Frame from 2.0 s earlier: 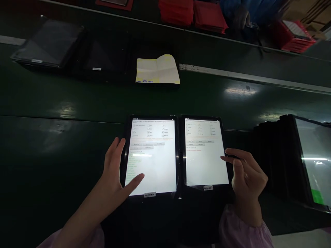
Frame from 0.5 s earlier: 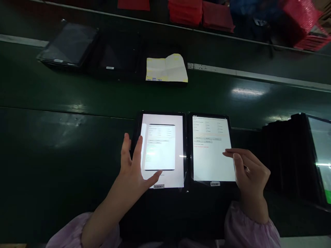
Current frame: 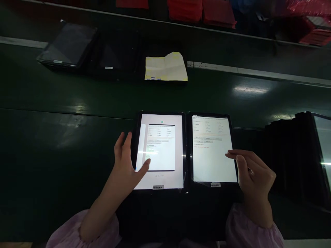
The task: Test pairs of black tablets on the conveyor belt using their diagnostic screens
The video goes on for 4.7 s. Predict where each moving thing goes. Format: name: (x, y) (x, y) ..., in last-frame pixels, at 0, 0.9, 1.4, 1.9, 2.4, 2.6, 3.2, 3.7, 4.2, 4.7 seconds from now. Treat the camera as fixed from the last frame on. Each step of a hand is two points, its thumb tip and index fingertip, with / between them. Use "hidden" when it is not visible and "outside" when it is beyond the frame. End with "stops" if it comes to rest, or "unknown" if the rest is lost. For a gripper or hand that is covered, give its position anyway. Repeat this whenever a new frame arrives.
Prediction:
left hand: (149, 156)/(128, 130) (142, 154)/(122, 129) (137, 149)/(124, 129) (133, 140)/(126, 131) (134, 141)/(129, 131) (127, 140)/(129, 131) (128, 137)/(129, 127) (136, 144)/(133, 126) (143, 149)/(134, 126) (138, 146)/(134, 126)
right hand: (237, 153)/(223, 155) (234, 151)/(222, 154) (237, 152)/(224, 154) (226, 161)/(215, 164) (235, 156)/(224, 156) (203, 160)/(194, 155) (177, 147)/(170, 139) (171, 152)/(163, 149) (175, 149)/(168, 144) (179, 145)/(173, 140)

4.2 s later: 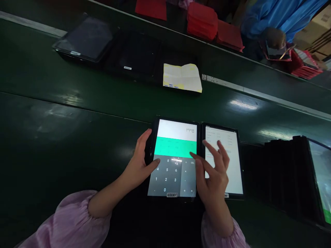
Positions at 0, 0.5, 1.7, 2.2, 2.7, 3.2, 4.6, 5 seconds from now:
left hand: (159, 155)/(150, 131) (156, 152)/(149, 131) (148, 141)/(146, 137) (149, 140)/(150, 131) (151, 144)/(153, 131) (152, 145)/(154, 131) (158, 147)/(153, 128) (155, 145)/(152, 127)
right hand: (194, 159)/(186, 153) (197, 155)/(189, 149) (189, 159)/(185, 150) (197, 149)/(191, 139) (200, 149)/(193, 140) (201, 149)/(192, 141) (189, 136)/(184, 130) (188, 138)/(183, 129)

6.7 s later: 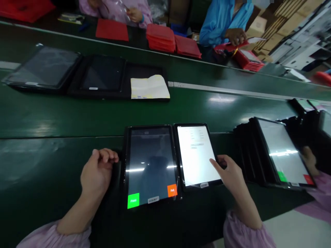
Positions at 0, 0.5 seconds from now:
left hand: (100, 142)/(102, 161) (94, 152)/(101, 161)
right hand: (208, 156)/(213, 159) (204, 180)/(212, 158)

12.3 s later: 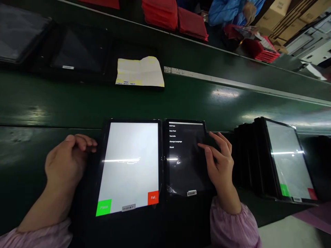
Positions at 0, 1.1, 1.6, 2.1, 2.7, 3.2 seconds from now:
left hand: (81, 139)/(79, 149) (83, 134)/(81, 147) (84, 134)/(81, 147) (80, 131)/(80, 144) (78, 131)/(77, 143) (72, 133)/(76, 142)
right hand: (206, 147)/(196, 144) (201, 147)/(190, 141) (178, 159)/(168, 155) (197, 138)/(190, 132) (207, 137)/(198, 131) (199, 141)/(192, 139)

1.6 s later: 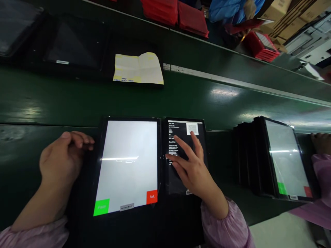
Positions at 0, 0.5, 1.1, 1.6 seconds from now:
left hand: (81, 132)/(78, 146) (77, 129)/(76, 143) (74, 130)/(74, 141) (69, 131)/(72, 140)
right hand: (177, 158)/(168, 154) (197, 137)/(190, 131) (207, 136)/(197, 130) (199, 140)/(191, 138)

